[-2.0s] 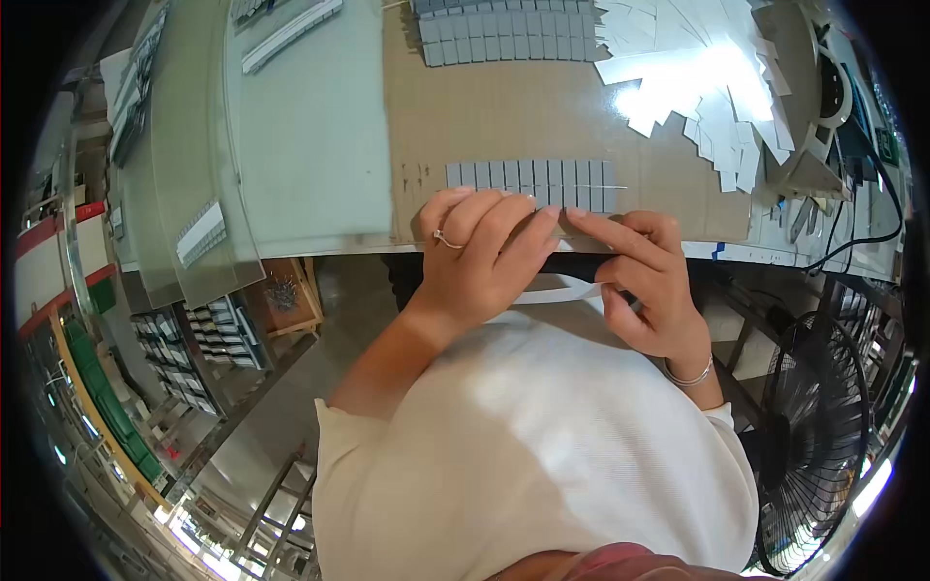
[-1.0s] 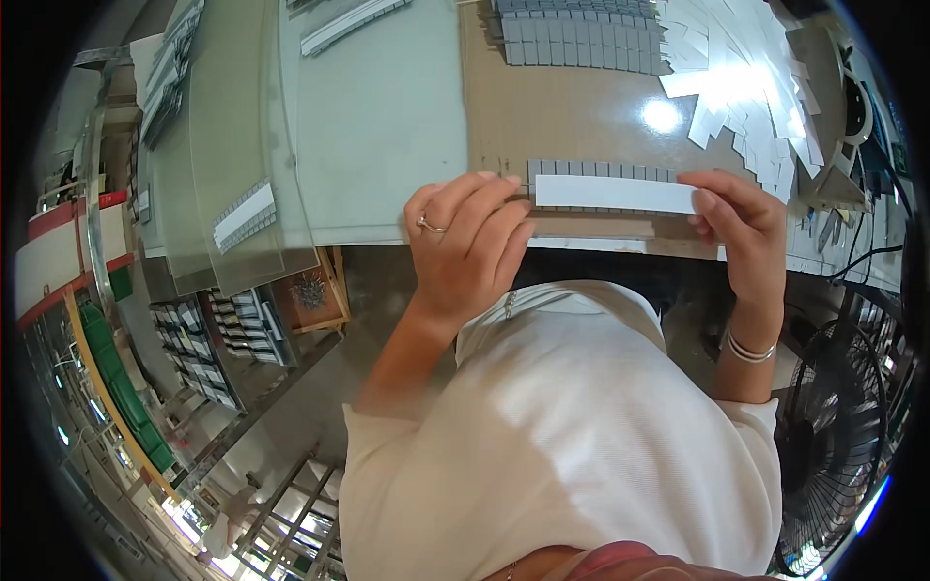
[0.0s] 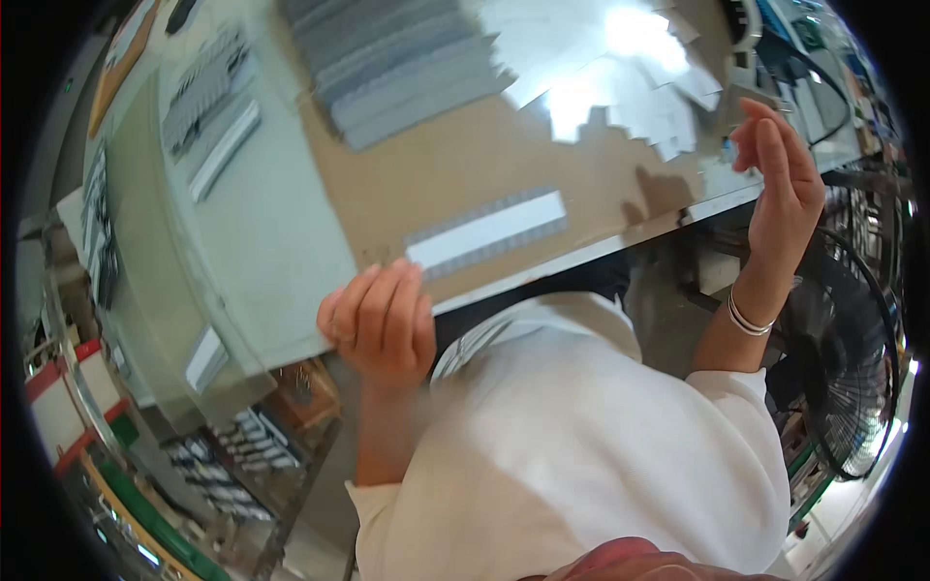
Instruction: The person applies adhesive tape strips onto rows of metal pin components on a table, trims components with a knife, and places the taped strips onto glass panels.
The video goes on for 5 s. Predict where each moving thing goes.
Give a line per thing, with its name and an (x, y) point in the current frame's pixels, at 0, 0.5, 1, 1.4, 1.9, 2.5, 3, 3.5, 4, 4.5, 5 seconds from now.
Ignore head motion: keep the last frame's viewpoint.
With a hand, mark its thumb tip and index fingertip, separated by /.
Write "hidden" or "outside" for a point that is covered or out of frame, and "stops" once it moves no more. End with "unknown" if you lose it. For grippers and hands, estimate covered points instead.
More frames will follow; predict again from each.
row of gray metal pins: (487, 234) (487, 234) (487, 234) (487, 234) (487, 234) (487, 234) (487, 234) (487, 234) (487, 234) (487, 234) (354, 358)
white backing strip: (487, 232) (487, 232) (487, 232) (487, 232) (487, 232) (487, 232) (487, 232) (487, 232) (487, 232) (487, 232) (352, 359)
strip of clear tape: hidden (752, 53) (706, 135) (638, 229) (533, 347) (530, 306) (480, 250) (481, 243) hidden hidden hidden
left hand: (413, 297)/(409, 270) (402, 307)/(381, 284) (380, 325)/(348, 303) (592, 340)/(594, 274) (498, 340)/(488, 335) (470, 353)/(458, 352) (407, 279)/(403, 285) (416, 276)/(410, 277) (491, 275)/(496, 237) (398, 326)/(382, 309) (338, 358)/(347, 348)
right hand: (758, 124)/(742, 101) (765, 65)/(767, 85) (731, 131)/(725, 138) (586, 350)/(608, 334) (560, 360)/(582, 351) (589, 271)/(589, 260) (553, 221)/(570, 216) (551, 213)/(566, 210) (576, 260)/(568, 203) (577, 280)/(552, 203) (551, 310)/(508, 236)

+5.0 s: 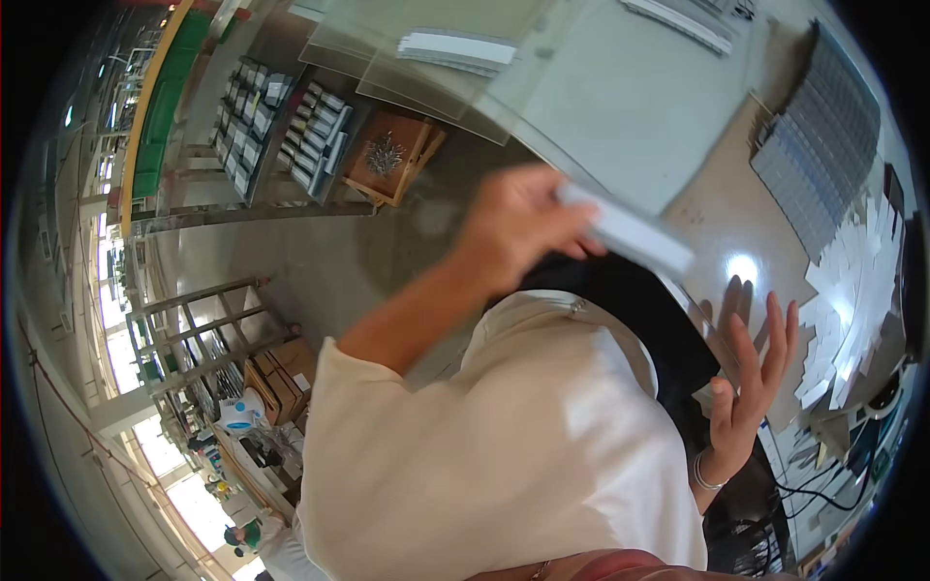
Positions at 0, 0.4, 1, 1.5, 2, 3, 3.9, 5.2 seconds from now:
row of gray metal pins: (625, 229) (444, 66) (468, 52) stops
white backing strip: (625, 228) (444, 64) (471, 49) stops
row of gray metal pins: (793, 195) (793, 195) (753, 248) (733, 271) (749, 285) (749, 285) (736, 282) (735, 285)
white backing strip: hidden hidden hidden hidden (779, 379) (701, 388) (680, 371) (742, 294)
left hand: (588, 204)/(591, 207) (393, 41)/(389, 43) (693, 240)/(724, 232) (679, 315)/(716, 295) (677, 278)/(705, 268) (677, 268)/(700, 256) (691, 312)/(716, 304) (673, 255)/(684, 256)
right hand: (715, 379)/(737, 317) (746, 293)/(781, 251) (780, 326)/(821, 300) (775, 364)/(808, 349) (730, 399)/(762, 384) (746, 414)/(752, 402) (716, 396)/(720, 385) (780, 338)/(776, 325)

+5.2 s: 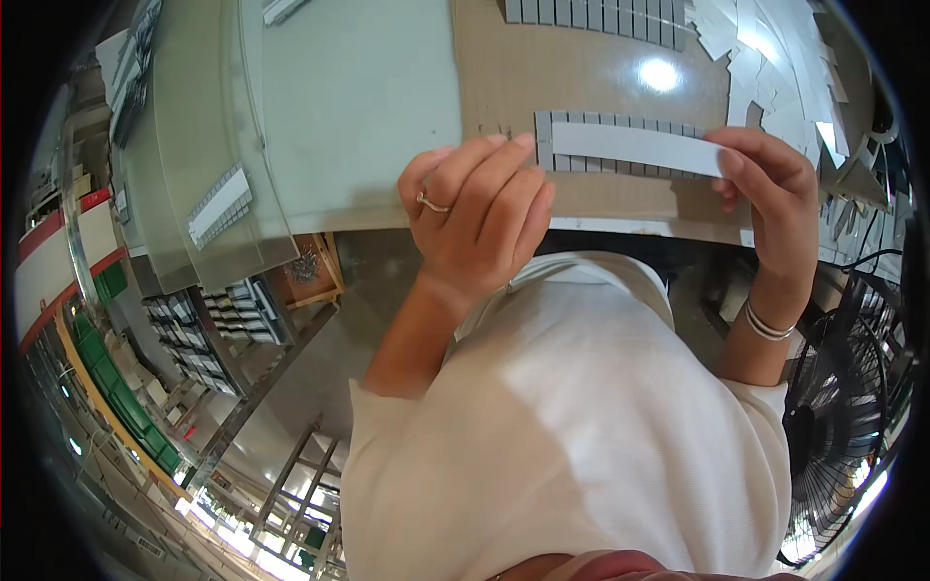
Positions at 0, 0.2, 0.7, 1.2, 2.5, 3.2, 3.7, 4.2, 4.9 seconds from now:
white backing strip: (639, 145) (645, 160) (625, 147) stops
strip of clear tape: hidden hidden hidden hidden hidden (617, 286) (669, 235) (630, 173) (608, 247)
left hand: (530, 179)/(536, 175) (530, 183)/(533, 183) (535, 181)/(546, 161) (513, 170)/(514, 132) (625, 287)/(637, 258) (555, 272)/(555, 270) (594, 249)/(591, 247) (540, 168)/(533, 168) (572, 233)/(572, 232)
right hand: (723, 151)/(707, 138) (729, 155)/(712, 143) (704, 152)/(692, 138) unknown

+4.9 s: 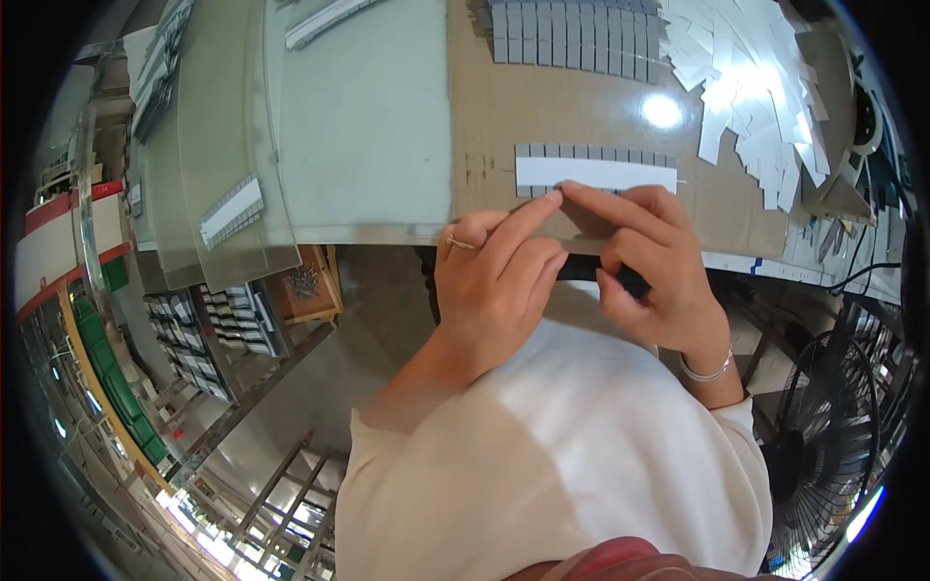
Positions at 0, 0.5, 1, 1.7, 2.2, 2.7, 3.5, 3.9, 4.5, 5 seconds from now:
strip of clear tape: (583, 272) (580, 270) (579, 269) (596, 187) (595, 183) hidden hidden hidden hidden hidden
small piece of clear tape: hidden hidden hidden hidden hidden hidden hidden (862, 204) (788, 207) (662, 220)
left hand: (550, 259)/(548, 257) (548, 257)/(543, 254) (547, 256)/(542, 252) (523, 187)/(516, 190) (527, 191)/(521, 190) (575, 230)/(595, 187) (477, 222)/(474, 185) (475, 220)/(461, 178) (596, 227)/(609, 215) (638, 224)/(630, 224)
right hand: (616, 276)/(629, 271) (612, 286)/(625, 282) (612, 287)/(624, 282) (659, 198)/(675, 198) (654, 193)/(669, 197) (656, 254)/(672, 189) (860, 225)/(869, 210) (873, 216)/(872, 211) (684, 284)/(737, 248) (660, 251)/(704, 191)

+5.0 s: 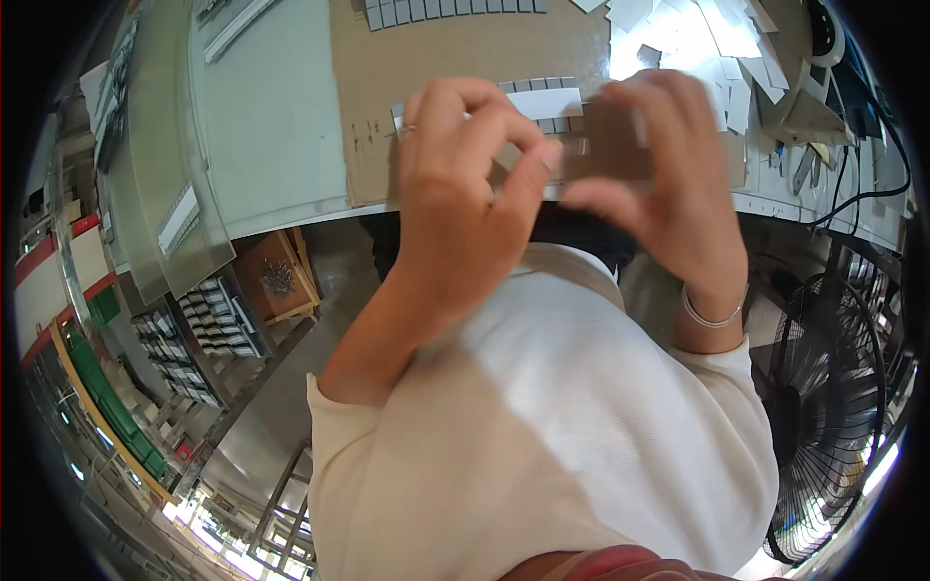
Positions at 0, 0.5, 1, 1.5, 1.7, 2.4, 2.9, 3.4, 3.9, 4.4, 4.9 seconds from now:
row of gray metal pins: (490, 110) (490, 110) (490, 110) (490, 110) (455, 187) (180, 217) stops
white backing strip: (523, 105) (523, 105) (523, 105) (523, 105) (453, 186) (177, 213) stops
small piece of clear tape: (573, 148) (565, 119) hidden hidden hidden hidden hidden hidden hidden hidden hidden
row of gray metal pins: (456, 9) (456, 9) (456, 9) (456, 9) (456, 9) (456, 9) (466, 42) (487, 120) stops
white backing strip: hidden hidden hidden hidden hidden hidden hidden (710, 97) (681, 71) (675, 241) (586, 247)
left hand: (544, 156)/(534, 157) (537, 122)/(533, 125) (521, 115)/(516, 112) (436, 225)/(437, 212) (420, 203)/(438, 192) (140, 266)/(135, 262) (451, 143)/(465, 90) (494, 226)/(503, 169) (378, 181)/(371, 149) (500, 187)/(519, 165) (545, 180)/(564, 148)
right hand: (582, 186)/(620, 108) (600, 184)/(608, 109) (585, 195)/(582, 122) (569, 199)/(564, 112) (548, 241)/(527, 152) (519, 86)/(492, 1) (641, 104)/(665, 39) (675, 187)/(678, 158) (727, 135)/(726, 121) (765, 221)/(756, 208) (636, 220)/(638, 211)

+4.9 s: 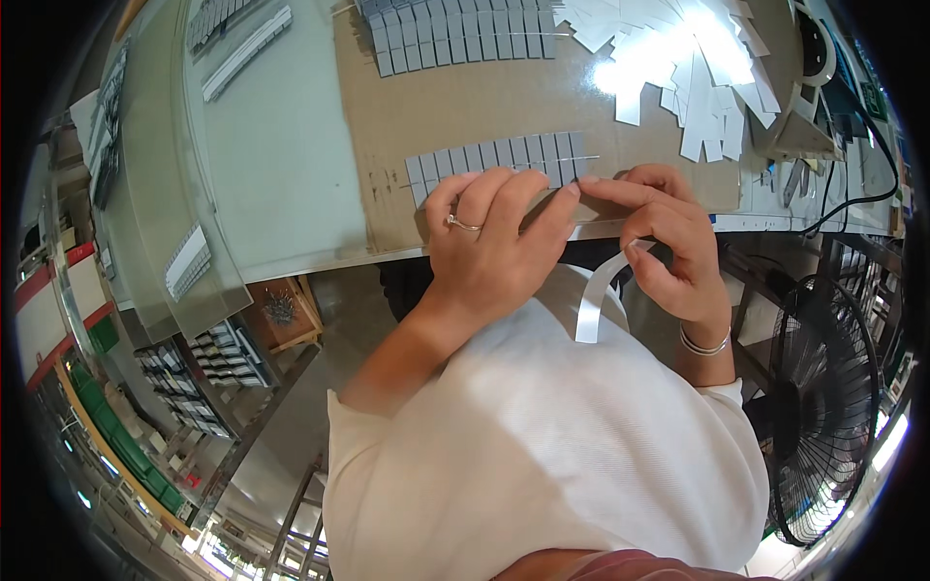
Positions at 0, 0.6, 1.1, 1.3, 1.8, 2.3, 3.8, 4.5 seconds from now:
white backing strip: (596, 288) (597, 270) (511, 189) (500, 173) (497, 172) (501, 164) stops
left hand: (552, 220)/(571, 192) (558, 289)/(560, 256) (430, 240)/(405, 213) (430, 222)/(421, 211) (427, 222)/(426, 208) (415, 223)/(413, 200) (390, 228)/(370, 193) (606, 286)/(624, 232)
right hand: (638, 254)/(640, 246) (647, 269)/(643, 253) (623, 180)/(608, 169) (603, 146)/(588, 139) (593, 149)/(581, 143) (794, 151)/(783, 126) (799, 211)/(790, 226) (602, 304)/(615, 304)

